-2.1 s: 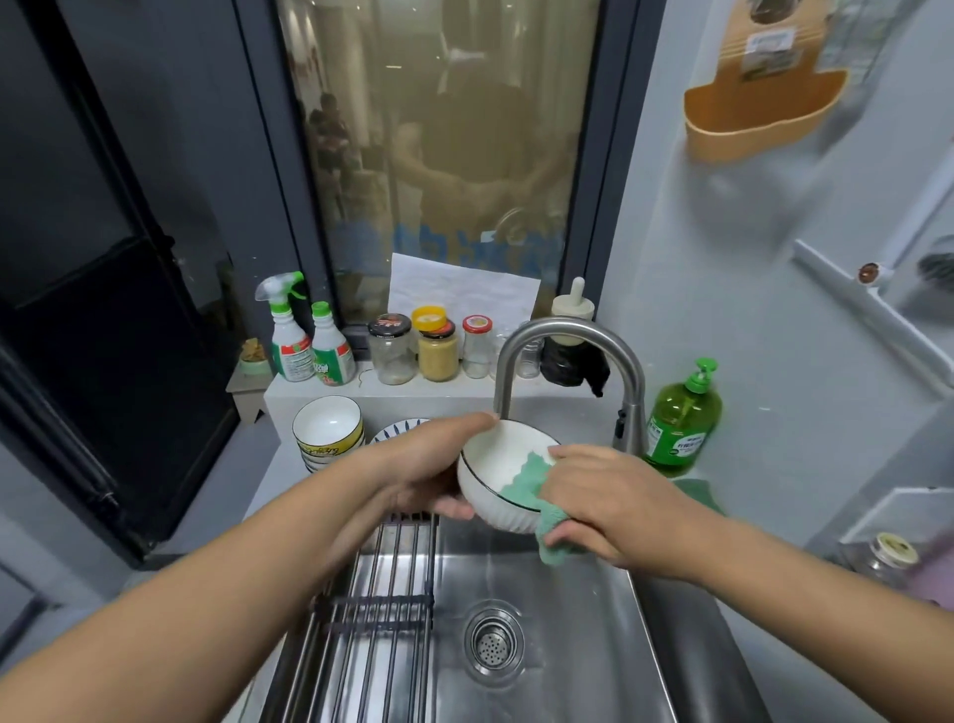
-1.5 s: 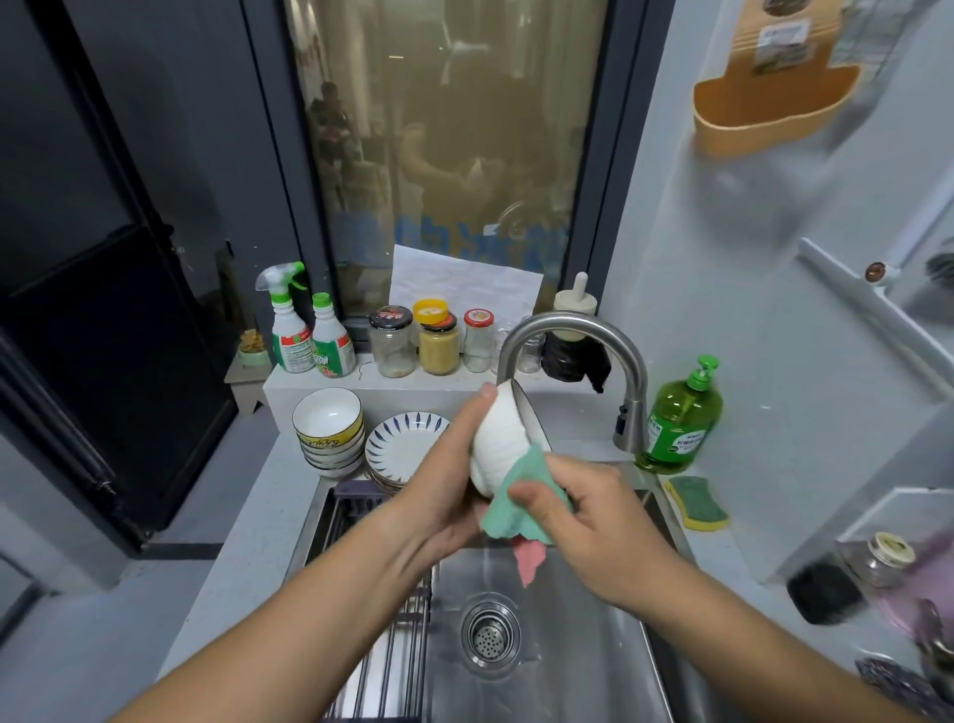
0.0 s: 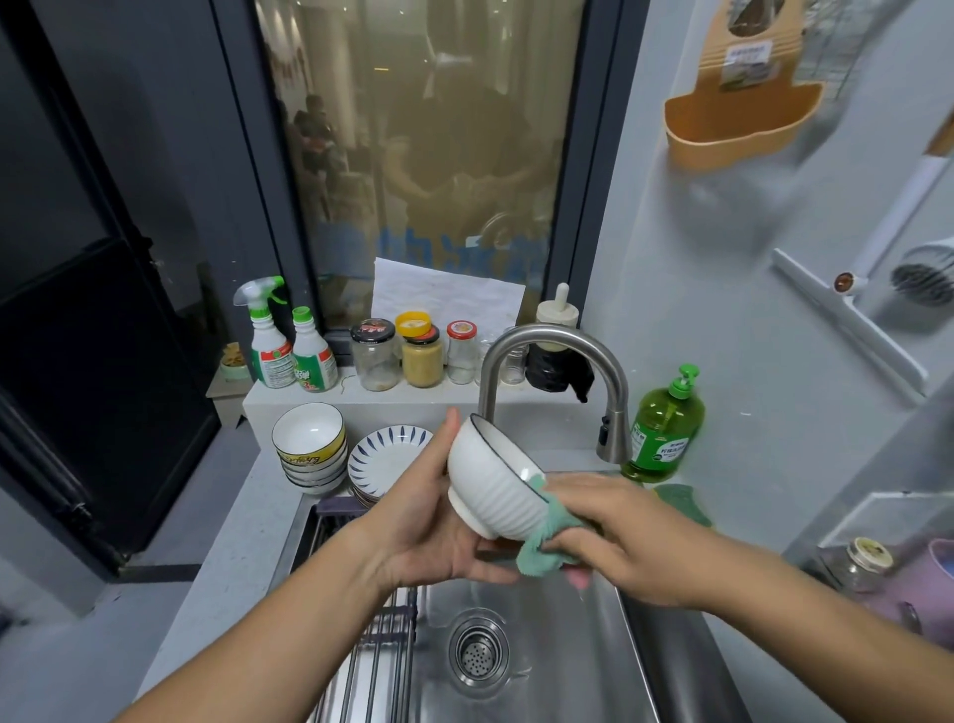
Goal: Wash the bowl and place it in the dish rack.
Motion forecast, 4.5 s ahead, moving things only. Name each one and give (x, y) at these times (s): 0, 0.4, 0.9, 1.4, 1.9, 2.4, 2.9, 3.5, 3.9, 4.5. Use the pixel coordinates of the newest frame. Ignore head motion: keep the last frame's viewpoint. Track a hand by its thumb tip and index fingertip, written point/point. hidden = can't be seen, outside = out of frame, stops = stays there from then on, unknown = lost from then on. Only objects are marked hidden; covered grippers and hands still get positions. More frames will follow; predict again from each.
white ribbed bowl with dark rim: (498, 480) (510, 459) (506, 463) (500, 458) (490, 413) (512, 452) (500, 430) (512, 441) (521, 476) (501, 442)
green and pink cloth: (550, 537) (573, 488) (519, 387) (517, 404) (532, 389) (529, 393) (535, 405) (538, 393) (513, 413) (538, 421)
left hand: (464, 406)/(557, 487) (498, 496)/(514, 428) (521, 464)/(510, 420) (503, 438)/(502, 410) (501, 401)/(478, 376) (527, 429)/(510, 407) (497, 415)/(522, 411) (529, 445)/(529, 436) (517, 441)/(526, 430) (504, 437)/(529, 428)
right hand: (544, 532)/(538, 537) (565, 467)/(538, 459) (544, 411)/(516, 377) (540, 402)/(511, 377) (540, 413)/(543, 362) (528, 418)/(507, 374) (511, 455)/(531, 395) (539, 427)/(528, 371) (546, 426)/(523, 394) (525, 458)/(548, 406)

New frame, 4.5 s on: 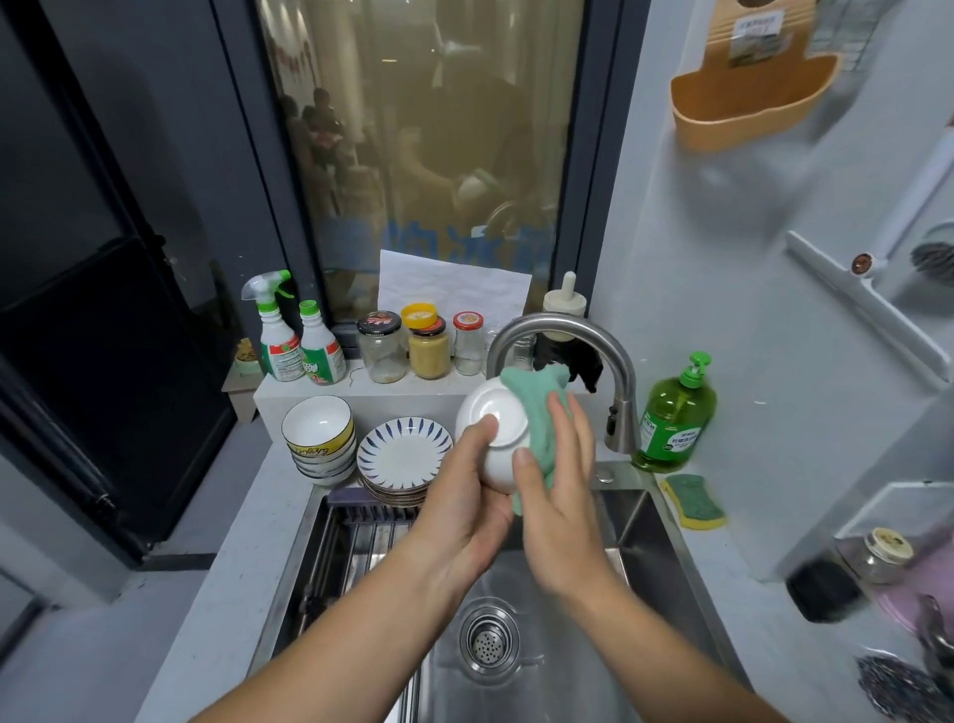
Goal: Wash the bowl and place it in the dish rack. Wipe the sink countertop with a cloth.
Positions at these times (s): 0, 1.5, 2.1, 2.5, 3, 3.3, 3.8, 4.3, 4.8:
white ribbed bowl with dark rim: (502, 432) (300, 409) (310, 414) stops
green and pink cloth: (538, 411) (344, 396) (352, 402) (364, 402) (365, 438) (324, 504) (267, 514) (259, 467) (263, 470)
left hand: (505, 428)/(531, 418) (304, 434)/(293, 384) (309, 441)/(302, 392) (313, 445)/(296, 393) (295, 459)/(260, 422) (237, 519)/(232, 517) (240, 515)/(246, 509) (225, 506)/(243, 496) (211, 507)/(246, 503)
right hand: (525, 448)/(548, 396) (358, 387)/(344, 382) (365, 393)/(349, 390) (381, 388)/(367, 383) (374, 415)/(363, 417) (331, 479)/(319, 490) (255, 551)/(274, 526) (247, 497)/(263, 471) (242, 490)/(260, 462)

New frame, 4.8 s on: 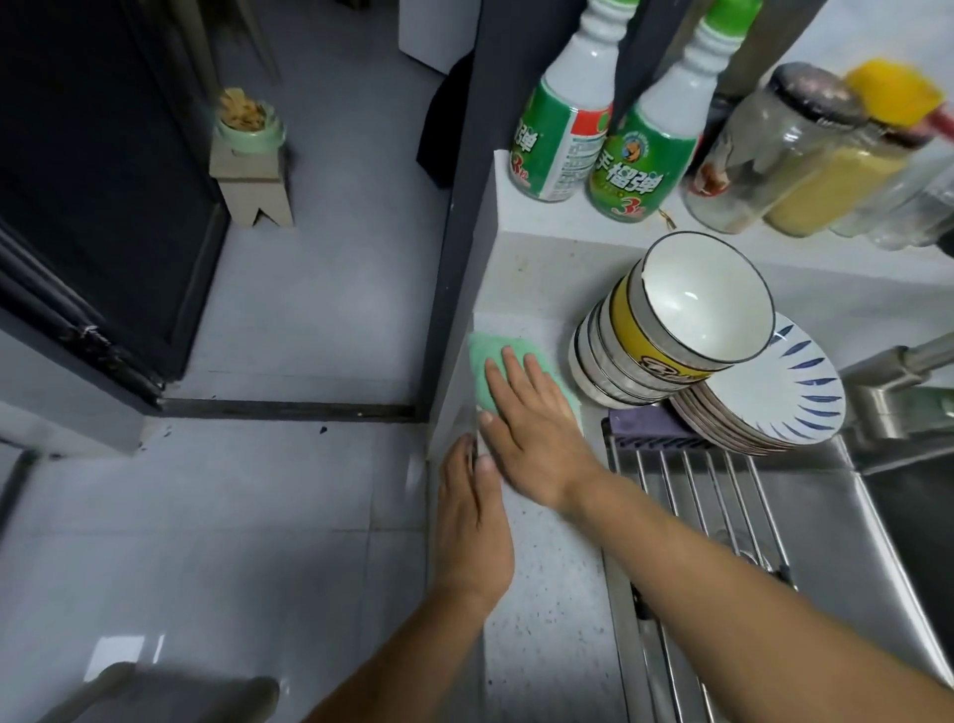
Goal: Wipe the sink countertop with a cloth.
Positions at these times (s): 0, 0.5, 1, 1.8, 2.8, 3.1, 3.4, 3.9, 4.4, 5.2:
green and pink cloth: (511, 373) (531, 492) (521, 524) (531, 714) outside outside outside outside outside outside
left hand: (482, 457)/(478, 424) (484, 473)/(479, 438) (450, 528)/(444, 495) (493, 669)/(489, 615) outside/(547, 720) outside outside outside outside outside
right hand: (485, 408)/(492, 355) (532, 568)/(515, 501) (515, 609)/(494, 537) outside/(516, 690) outside outside outside outside outside outside

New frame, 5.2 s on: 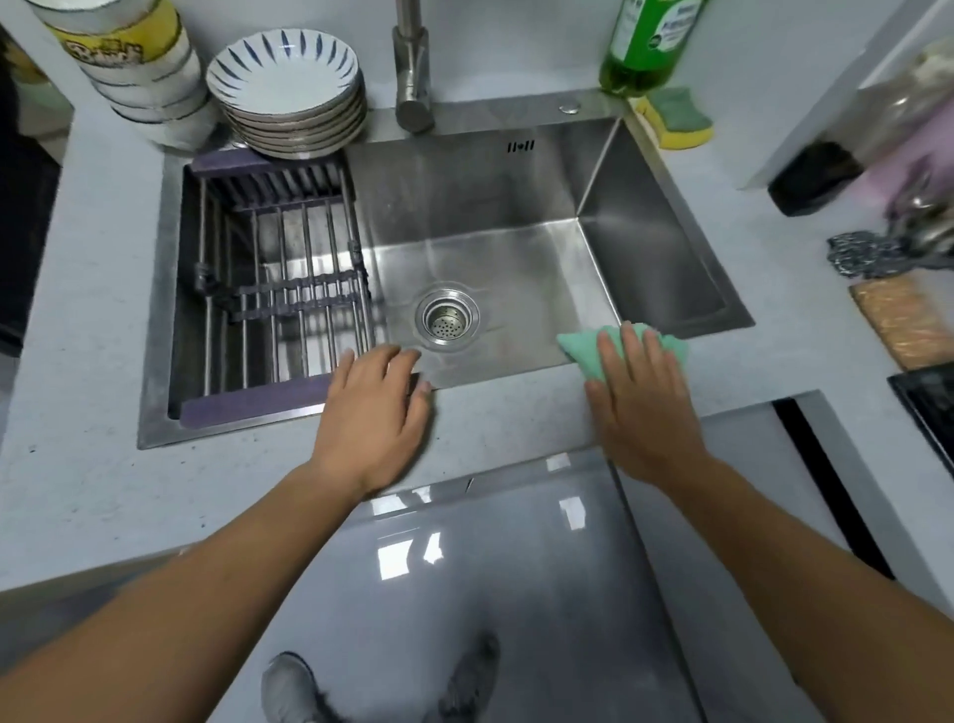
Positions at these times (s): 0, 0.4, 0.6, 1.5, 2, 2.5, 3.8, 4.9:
green and pink cloth: (614, 350) (519, 376) (693, 333) (701, 235) (655, 176) (462, 82) (547, 80) (576, 128)
left hand: (421, 383)/(413, 364) (458, 354)/(447, 343) (527, 335)/(512, 330) (610, 290)/(581, 300) (540, 191)/(510, 191) (481, 137)/(456, 103) (509, 97)/(494, 117) (520, 85)/(576, 107)
right hand: (593, 380)/(609, 349) (518, 421)/(517, 372) (685, 358)/(692, 327) (716, 257)/(704, 242) (684, 176)/(656, 184) (472, 65)/(454, 50) (536, 118)/(551, 85) (550, 123)/(531, 106)

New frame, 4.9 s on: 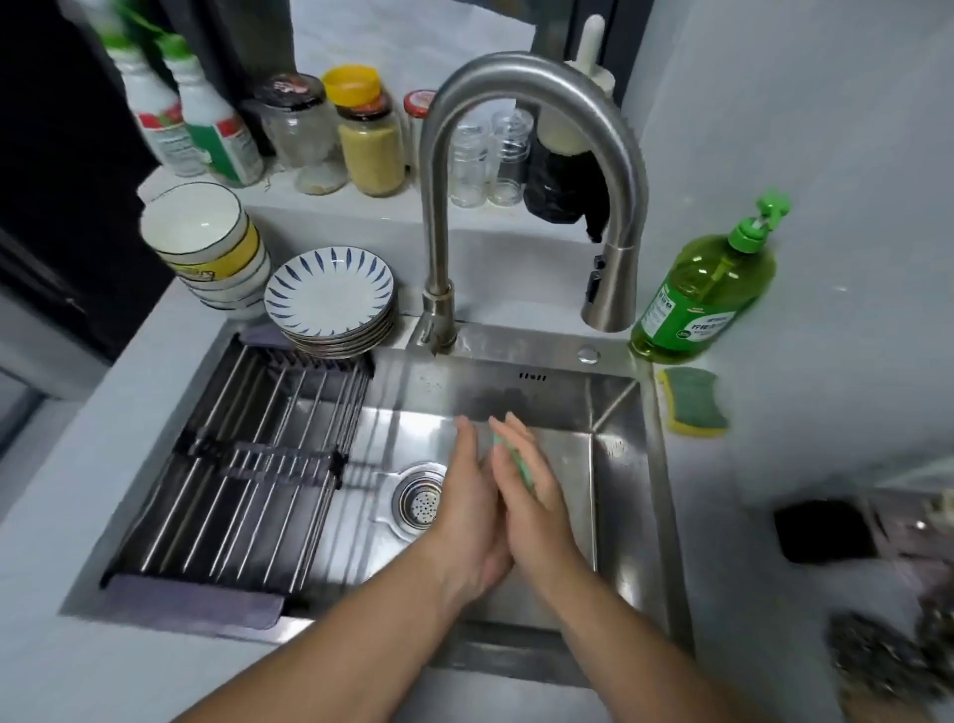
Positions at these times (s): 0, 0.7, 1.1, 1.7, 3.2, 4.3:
green and pink cloth: (516, 462) (452, 492) (471, 489) (463, 569) (546, 543) (757, 586)
left hand: (468, 414)/(534, 427) (343, 486)/(379, 514) (373, 484)/(407, 513) (443, 541)/(452, 521) (533, 520)/(510, 519) (746, 553)/(753, 556)
right hand: (490, 452)/(477, 430) (429, 461)/(420, 508) (458, 472)/(444, 516) (462, 557)/(468, 520) (604, 510)/(592, 528) (809, 588)/(781, 584)

